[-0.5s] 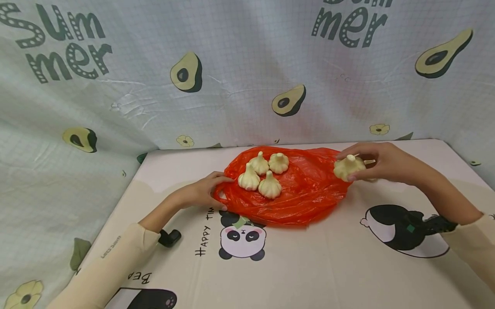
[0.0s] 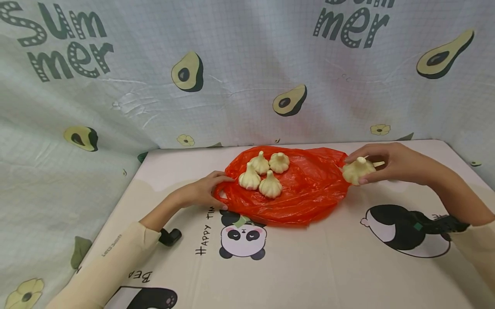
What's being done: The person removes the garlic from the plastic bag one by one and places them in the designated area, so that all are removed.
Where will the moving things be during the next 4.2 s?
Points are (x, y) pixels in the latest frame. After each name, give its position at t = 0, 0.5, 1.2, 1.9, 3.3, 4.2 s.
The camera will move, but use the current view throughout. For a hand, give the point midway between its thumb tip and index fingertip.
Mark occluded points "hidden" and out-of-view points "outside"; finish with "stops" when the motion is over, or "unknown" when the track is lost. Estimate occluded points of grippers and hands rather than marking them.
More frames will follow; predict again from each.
white garlic bulb: (358, 171) (382, 173) (411, 171) (425, 168) (433, 163) (425, 164)
right hand: (350, 173) (374, 174) (401, 170) (413, 166) (420, 160) (412, 160)

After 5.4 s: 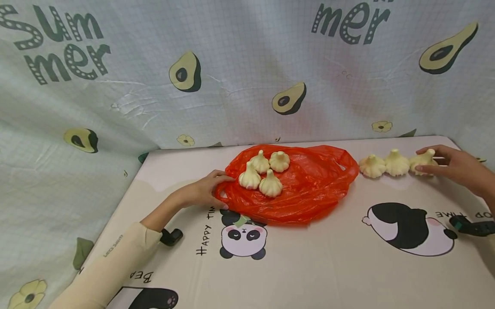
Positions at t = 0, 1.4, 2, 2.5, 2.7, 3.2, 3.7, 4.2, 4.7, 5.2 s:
right hand: (415, 160) (408, 150) (369, 163) (347, 170) (341, 170) (331, 172) (315, 164) (300, 157) (282, 151) (277, 157)

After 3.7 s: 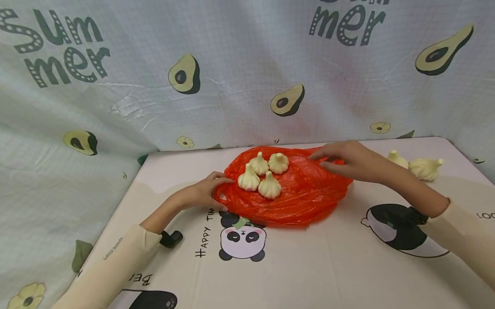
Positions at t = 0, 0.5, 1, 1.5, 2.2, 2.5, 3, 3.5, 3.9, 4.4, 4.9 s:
white garlic bulb: (278, 162) (278, 162) (278, 162) (278, 162) (279, 166) (282, 168) (285, 165) (289, 168) (290, 167) (293, 167) (300, 166)
right hand: (313, 165) (299, 158) (281, 153) (276, 159) (273, 171) (275, 173) (278, 170) (280, 171) (281, 169) (285, 169) (292, 169)

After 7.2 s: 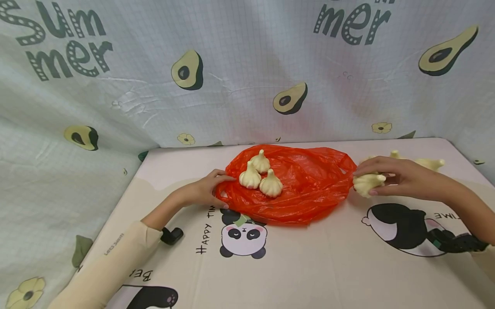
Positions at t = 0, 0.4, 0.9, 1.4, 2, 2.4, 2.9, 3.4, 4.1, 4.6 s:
white garlic bulb: (367, 184) (373, 186) (376, 186) (380, 184) (378, 189) (377, 189) (375, 186) (375, 185) (372, 180) (372, 186)
right hand: (359, 186) (366, 186) (369, 186) (372, 182) (372, 189) (371, 188) (369, 184) (372, 183) (372, 178) (372, 171)

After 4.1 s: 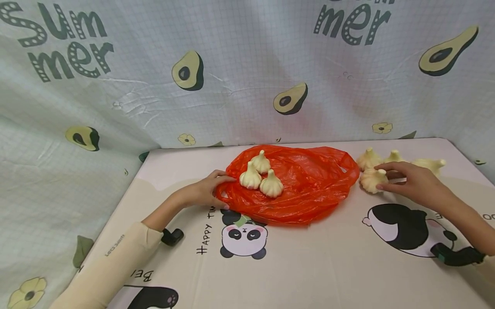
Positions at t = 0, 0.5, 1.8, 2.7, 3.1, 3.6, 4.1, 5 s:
right hand: (373, 179) (372, 171) (331, 179) (310, 178) (302, 176) (289, 176) (287, 176) (274, 176)

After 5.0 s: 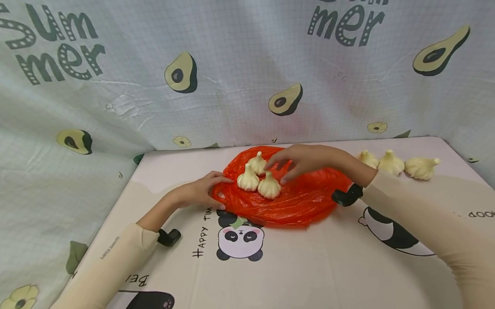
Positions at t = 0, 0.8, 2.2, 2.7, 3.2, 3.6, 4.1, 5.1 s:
white garlic bulb: (269, 186) (269, 187) (290, 174) (300, 174) (309, 172) (322, 169) (342, 167) (384, 173)
right hand: (270, 177) (262, 190) (283, 180) (294, 180) (302, 179) (313, 176) (334, 174) (374, 180)

